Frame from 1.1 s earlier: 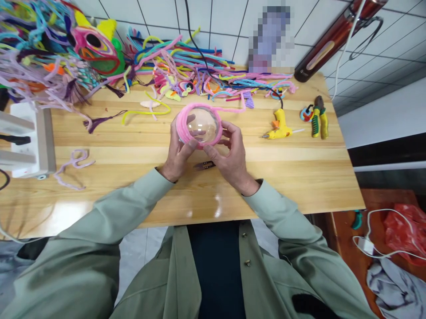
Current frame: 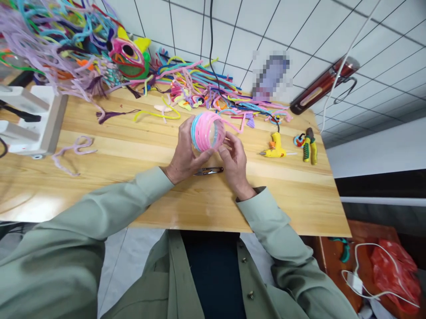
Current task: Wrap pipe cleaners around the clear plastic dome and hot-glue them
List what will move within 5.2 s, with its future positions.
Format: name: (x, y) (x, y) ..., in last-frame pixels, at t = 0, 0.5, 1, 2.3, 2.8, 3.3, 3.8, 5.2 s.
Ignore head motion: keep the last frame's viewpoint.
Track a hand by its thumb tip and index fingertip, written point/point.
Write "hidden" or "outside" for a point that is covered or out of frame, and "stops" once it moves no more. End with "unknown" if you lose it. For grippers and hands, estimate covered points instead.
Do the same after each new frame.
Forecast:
clear plastic dome wrapped in pink and blue pipe cleaners: (207, 133) (209, 135) (213, 139) (212, 141) (211, 143) (209, 145) stops
left hand: (214, 156)/(195, 117) (216, 161)/(199, 122) (217, 166)/(201, 127) (216, 164)/(206, 128) (214, 161)/(207, 130) (207, 151)/(208, 132) (207, 150)/(207, 132) (204, 145)/(208, 129)
right hand: (220, 146)/(225, 130) (218, 151)/(222, 134) (215, 155)/(217, 135) (219, 151)/(218, 130) (218, 149)/(216, 134) (210, 160)/(213, 133) (209, 158)/(212, 133) (207, 158)/(209, 135)

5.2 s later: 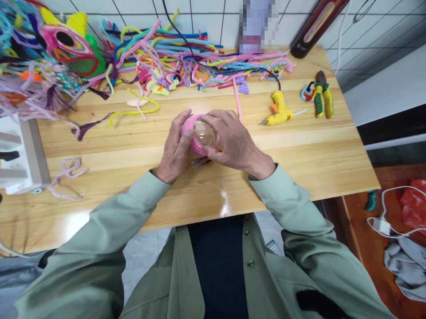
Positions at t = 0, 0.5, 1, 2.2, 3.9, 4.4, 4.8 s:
left hand: (191, 135)/(192, 113) (199, 149)/(198, 116) (198, 149)/(197, 116) (195, 148)/(196, 116) (205, 153)/(202, 120) (194, 148)/(192, 120) (197, 149)/(198, 120)

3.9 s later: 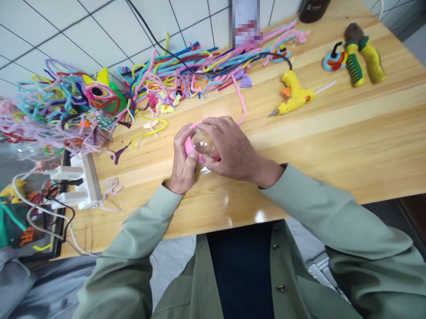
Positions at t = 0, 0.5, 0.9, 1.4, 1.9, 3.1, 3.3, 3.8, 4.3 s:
left hand: (206, 160)/(200, 128) (195, 157)/(191, 130) (198, 157)/(195, 129) (205, 157)/(198, 131) (207, 158)/(201, 134) (209, 160)/(202, 134) (208, 159)/(201, 135) (203, 156)/(199, 129) (200, 154)/(196, 128)
right hand: (198, 156)/(191, 134) (201, 157)/(192, 132) (200, 157)/(193, 131) (202, 158)/(196, 135) (278, 99)/(284, 102) (267, 109)/(278, 124) (265, 113)/(278, 122) (211, 158)/(227, 149) (206, 155)/(223, 148)

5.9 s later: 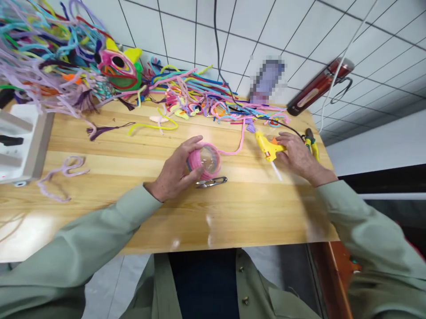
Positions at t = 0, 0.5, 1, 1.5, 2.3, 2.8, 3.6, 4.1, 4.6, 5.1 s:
yellow hot glue gun: (268, 148) (280, 135) (246, 140) (238, 145) (243, 147) (240, 145) (235, 147) (237, 146) (239, 145) (290, 120)
left hand: (204, 168)/(204, 146) (205, 168)/(204, 145) (207, 170)/(204, 147) (208, 171)/(205, 147) stops
right hand: (277, 150)/(274, 146) (259, 146)/(260, 137) (251, 159)/(245, 156) (243, 158)/(241, 163) (243, 167)/(241, 163) (239, 162)/(235, 161) (236, 162)/(234, 161) (237, 161)/(236, 161) (237, 161)/(237, 162) (276, 131)/(277, 124)

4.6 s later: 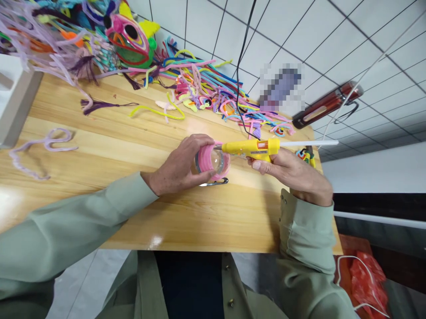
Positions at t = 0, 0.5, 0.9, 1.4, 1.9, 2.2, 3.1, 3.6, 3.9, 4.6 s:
clear plastic dome wrapped in pink and blue pipe cleaners: (212, 161) (212, 160) (214, 160) (213, 162) (204, 148) (201, 146) (201, 150) (209, 170) (204, 154) (206, 160)
yellow hot glue gun: (252, 148) (305, 132) (268, 160) (272, 162) stops
left hand: (216, 173)/(219, 145) (215, 172)/(216, 145) (214, 173)/(217, 145) (214, 173)/(216, 145) (208, 158)/(203, 133) (206, 156)/(202, 130) (207, 167)/(200, 138) (208, 200)/(199, 184) (205, 183)/(202, 155) (209, 191)/(199, 153)
right hand: (248, 164)/(245, 165) (290, 141)/(291, 134) (272, 163)/(269, 150) (287, 153)/(282, 138) (206, 158)/(220, 142) (207, 150)/(213, 138) (215, 153)/(216, 138) (235, 180)/(239, 162) (229, 183)/(230, 162) (227, 182)/(229, 165)

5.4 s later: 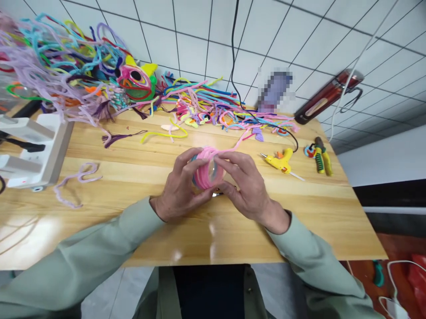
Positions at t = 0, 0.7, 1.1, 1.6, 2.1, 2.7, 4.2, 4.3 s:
left hand: (214, 184)/(210, 160) (214, 185)/(214, 163) (214, 184)/(215, 165) (214, 184)/(214, 160) (214, 184)/(216, 161) (215, 184)/(217, 160) (205, 174)/(199, 146) (206, 175)/(199, 146)
right hand: (218, 187)/(209, 159) (216, 183)/(206, 160) (217, 183)/(222, 146) (212, 188)/(219, 150) (211, 182)/(215, 152) (211, 181)/(215, 154) (215, 176)/(219, 154) (215, 177)/(219, 155)

